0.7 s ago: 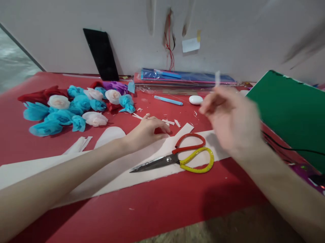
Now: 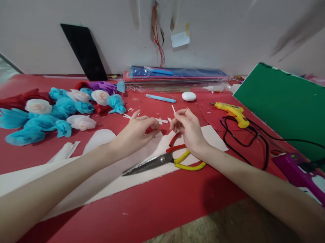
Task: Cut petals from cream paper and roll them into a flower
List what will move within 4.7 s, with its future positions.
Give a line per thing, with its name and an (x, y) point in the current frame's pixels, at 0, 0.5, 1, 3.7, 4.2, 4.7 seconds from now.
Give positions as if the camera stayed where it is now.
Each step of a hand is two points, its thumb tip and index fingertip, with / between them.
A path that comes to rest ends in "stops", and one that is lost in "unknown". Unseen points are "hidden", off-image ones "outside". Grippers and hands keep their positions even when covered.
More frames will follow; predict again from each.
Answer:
thin stem with cream paper tip: (174, 111) (166, 112) (133, 110) (127, 119) (132, 120) (127, 115)
small cream paper petal: (158, 134) (150, 113) (116, 104) (107, 111) (115, 111) (119, 112)
left hand: (156, 131)/(157, 133) (152, 112)/(149, 111) unknown
right hand: (175, 114)/(178, 117) (170, 115)/(172, 120) (135, 115)/(133, 124) (128, 124)/(122, 132) (131, 126)/(126, 132) (132, 123)/(125, 127)

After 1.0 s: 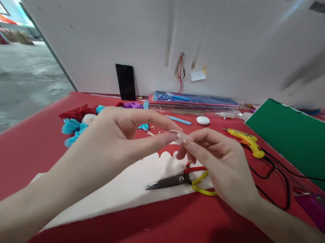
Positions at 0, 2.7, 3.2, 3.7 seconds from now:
thin stem with cream paper tip: (185, 141) (184, 148) (184, 147) (181, 144)
small cream paper petal: (178, 137) (173, 141) (176, 141) (178, 142)
left hand: (178, 132)/(177, 132) (176, 148)/(177, 150) (176, 146)/(189, 142) (180, 148)/(187, 139)
right hand: (185, 144)/(185, 150) (185, 150)/(181, 155) (183, 151)/(180, 155) (183, 149)/(182, 152)

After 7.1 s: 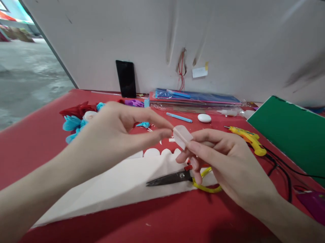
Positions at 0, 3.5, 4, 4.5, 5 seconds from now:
thin stem with cream paper tip: (185, 140) (181, 153) (182, 153) (183, 151) (183, 149)
small cream paper petal: (182, 136) (173, 148) (174, 148) (173, 148) (175, 146)
left hand: (163, 134)/(169, 133) (177, 149)/(168, 159) (178, 150)/(170, 158) (179, 149)/(171, 162) (179, 147)/(169, 158)
right hand: (186, 143)/(184, 150) (179, 163)/(175, 162) (183, 160)/(177, 164) (185, 158)/(178, 166) (186, 157)/(178, 165)

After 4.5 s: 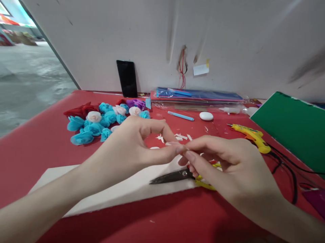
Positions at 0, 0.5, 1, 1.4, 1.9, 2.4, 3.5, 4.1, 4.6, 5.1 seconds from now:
thin stem with cream paper tip: (185, 149) (185, 147) (184, 147) (184, 147) (183, 147) (190, 141) (188, 150) (187, 146) (187, 140) (184, 141)
small cream paper petal: (176, 146) (177, 144) (181, 143) (181, 143) (176, 143) (183, 136) (180, 143) (181, 140) (181, 134) (179, 134)
left hand: (182, 146)/(173, 159) (181, 145)/(172, 156) (182, 142)/(170, 154) (183, 139)/(169, 154) (179, 126)/(180, 152) (185, 143)/(189, 145) (187, 148)/(180, 152) (186, 145)/(179, 152) (185, 139)/(184, 147) (182, 137)/(179, 148)
right hand: (188, 156)/(181, 164) (188, 154)/(181, 163) (186, 154)/(182, 163) (188, 155)/(183, 168) (188, 153)/(185, 166) (192, 145)/(186, 159) (185, 157)/(177, 168) (187, 151)/(183, 166) (186, 143)/(183, 156) (183, 146)/(178, 159)

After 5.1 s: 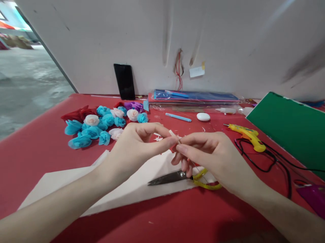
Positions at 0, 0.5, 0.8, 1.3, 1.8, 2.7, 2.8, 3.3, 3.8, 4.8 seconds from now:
thin stem with cream paper tip: (179, 142) (181, 144) (190, 142) (192, 146) (191, 147) (192, 146) (193, 144) (189, 148) (199, 134) (196, 137)
small cream paper petal: (174, 135) (177, 140) (189, 138) (190, 142) (189, 143) (190, 142) (191, 141) (184, 145) (195, 126) hidden
small cream paper petal: hidden hidden (178, 151) (182, 152) (181, 151) (180, 141) (178, 138) (181, 128) (190, 122) (191, 128)
left hand: (177, 138)/(174, 148) (171, 132)/(169, 137) (173, 146)/(176, 148) (178, 150)/(179, 154) (178, 148)/(180, 152) (179, 139)/(177, 140) (179, 135)/(176, 137) (183, 127)/(185, 131) (185, 121)/(192, 129) (194, 134)/(196, 143)
right hand: (178, 147)/(174, 159) (185, 149)/(182, 160) (189, 146)/(191, 153) (192, 149)/(191, 153) (192, 150)/(191, 154) (192, 148)/(192, 153) (193, 146)/(193, 152) (195, 150)/(186, 158) (195, 136)/(188, 149) (192, 139)/(190, 163)

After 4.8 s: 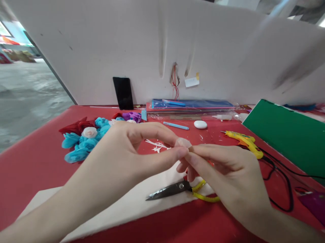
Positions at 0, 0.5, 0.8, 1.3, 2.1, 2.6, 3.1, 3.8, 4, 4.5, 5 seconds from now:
thin stem with cream paper tip: (188, 152) (185, 152) (185, 153) (192, 154) (194, 158) (194, 155) (196, 163) (193, 167) (192, 166) (191, 163) (194, 164)
small cream paper petal: (183, 144) (180, 144) (180, 145) (187, 144) (189, 143) (188, 144) (191, 155) (188, 157) (188, 157) (186, 156) (189, 154)
left hand: (186, 151)/(188, 159) (183, 148)/(181, 157) (183, 147)/(183, 158) (179, 148)/(189, 151) (189, 146)/(191, 157) (189, 149)/(188, 155) (175, 145)/(183, 151) (172, 149)/(181, 164) (172, 149)/(182, 153) (173, 147)/(182, 160) (174, 146)/(185, 158)
right hand: (185, 154)/(184, 179) (184, 156)/(178, 160) (182, 156)/(180, 162) (191, 152)/(193, 164) (183, 161)/(183, 159) (188, 157)/(184, 167) (189, 166)/(189, 181) (185, 168)/(187, 183) (186, 168)/(188, 183) (185, 168)/(183, 182) (186, 166)/(184, 177)

